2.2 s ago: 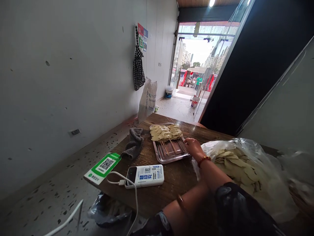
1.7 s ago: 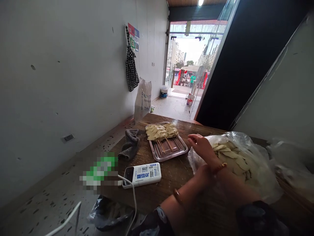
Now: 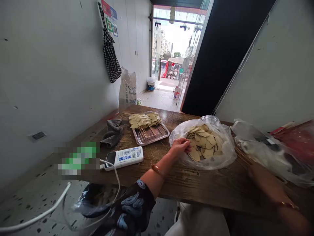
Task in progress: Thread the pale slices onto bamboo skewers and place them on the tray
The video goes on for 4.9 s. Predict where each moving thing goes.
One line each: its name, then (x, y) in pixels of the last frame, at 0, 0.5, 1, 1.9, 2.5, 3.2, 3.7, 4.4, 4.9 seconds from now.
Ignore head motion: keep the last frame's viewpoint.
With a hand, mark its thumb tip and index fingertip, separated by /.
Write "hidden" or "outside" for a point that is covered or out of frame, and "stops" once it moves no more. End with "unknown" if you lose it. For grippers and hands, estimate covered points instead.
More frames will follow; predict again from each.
bamboo skewer: hidden hidden (252, 159) (206, 168) (208, 166) (202, 167) stops
pale oval slice: hidden hidden hidden hidden (196, 151) (196, 144) (198, 145) stops
left hand: (192, 141)/(190, 143) (192, 140)/(190, 143) (191, 140)/(190, 141) (193, 152)/(199, 148) (194, 147)/(194, 146) (197, 143)/(193, 141) (198, 144)/(193, 142) (197, 144)/(193, 142) (199, 146)/(196, 144)

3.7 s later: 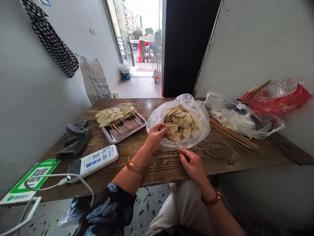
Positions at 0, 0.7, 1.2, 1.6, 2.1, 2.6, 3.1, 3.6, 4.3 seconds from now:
left hand: (170, 129)/(168, 127) (170, 129)/(168, 127) (172, 130)/(170, 129) (171, 130)/(169, 129) (171, 130)/(168, 130) (174, 132)/(172, 131) stops

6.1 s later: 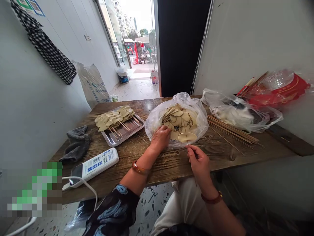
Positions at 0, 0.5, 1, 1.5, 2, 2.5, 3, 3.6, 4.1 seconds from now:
bamboo skewer: (188, 145) (187, 145) (179, 148) (176, 150) stops
pale oval slice: (187, 138) (186, 138) (179, 142) (175, 145) stops
left hand: (170, 135)/(173, 132) (169, 137)/(171, 134) (165, 128)/(165, 128) (164, 126)/(164, 126) (166, 127)/(166, 127) (167, 128)/(166, 128) (165, 127)/(165, 127) (168, 128)/(167, 128) (168, 130)/(167, 129)
right hand: (189, 149)/(185, 147) (188, 149)/(184, 148) (182, 152)/(179, 152) (180, 154)/(176, 154) stops

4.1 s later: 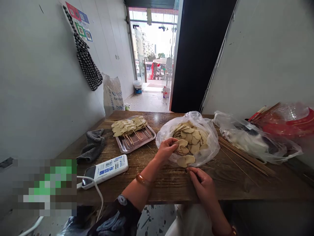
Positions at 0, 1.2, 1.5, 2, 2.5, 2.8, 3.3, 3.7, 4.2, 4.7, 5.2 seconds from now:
bamboo skewer: (187, 167) (190, 164) (187, 163) (189, 163) (189, 162) (190, 161) (189, 162) (192, 163) (199, 161) (210, 162) (214, 163)
pale oval slice: (186, 161) (189, 159) (185, 155) (187, 155) (186, 155) (187, 154) (186, 153) (190, 157) (199, 158) (211, 159) (215, 160)
pale oval slice: (182, 143) (186, 147) (182, 144) (186, 146) (187, 147) (188, 145) (185, 144) (188, 148) (199, 150) (208, 151) (213, 152)
left hand: (181, 144)/(179, 143) (188, 150)/(186, 145) (184, 145)/(181, 143) (186, 148)/(185, 148) (186, 146)/(185, 148) (185, 143)/(189, 145) (186, 146)/(186, 146) (192, 151)/(191, 152) (183, 141)/(182, 140) (177, 135)/(177, 122) (179, 135)/(181, 124)
right hand: (190, 172)/(186, 171) (193, 170)/(189, 169) (191, 170)/(187, 170) (192, 170)/(188, 170) (193, 169)/(188, 169) (194, 168)/(189, 168) (192, 168)/(187, 168) (194, 167)/(189, 169) (202, 167)/(196, 166) (213, 168)/(206, 166) (218, 170)/(210, 168)

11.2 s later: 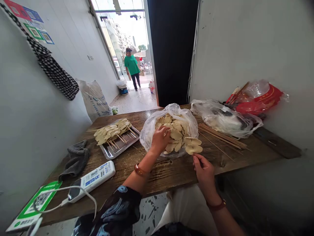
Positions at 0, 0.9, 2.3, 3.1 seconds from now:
bamboo skewer: (193, 152) (192, 152) (179, 159) (177, 163)
pale oval slice: (194, 149) (192, 150) (178, 157) (177, 161)
pale oval slice: (193, 142) (190, 142) (175, 149) (173, 153)
pale oval slice: hidden hidden (165, 140) (160, 136)
left hand: (169, 132)/(171, 130) (169, 139)/(173, 133) (163, 140)/(163, 138) (158, 136)/(158, 134)
right hand: (195, 157)/(191, 156) (192, 157)/(190, 156) (181, 164)/(180, 164) (180, 168)/(177, 169)

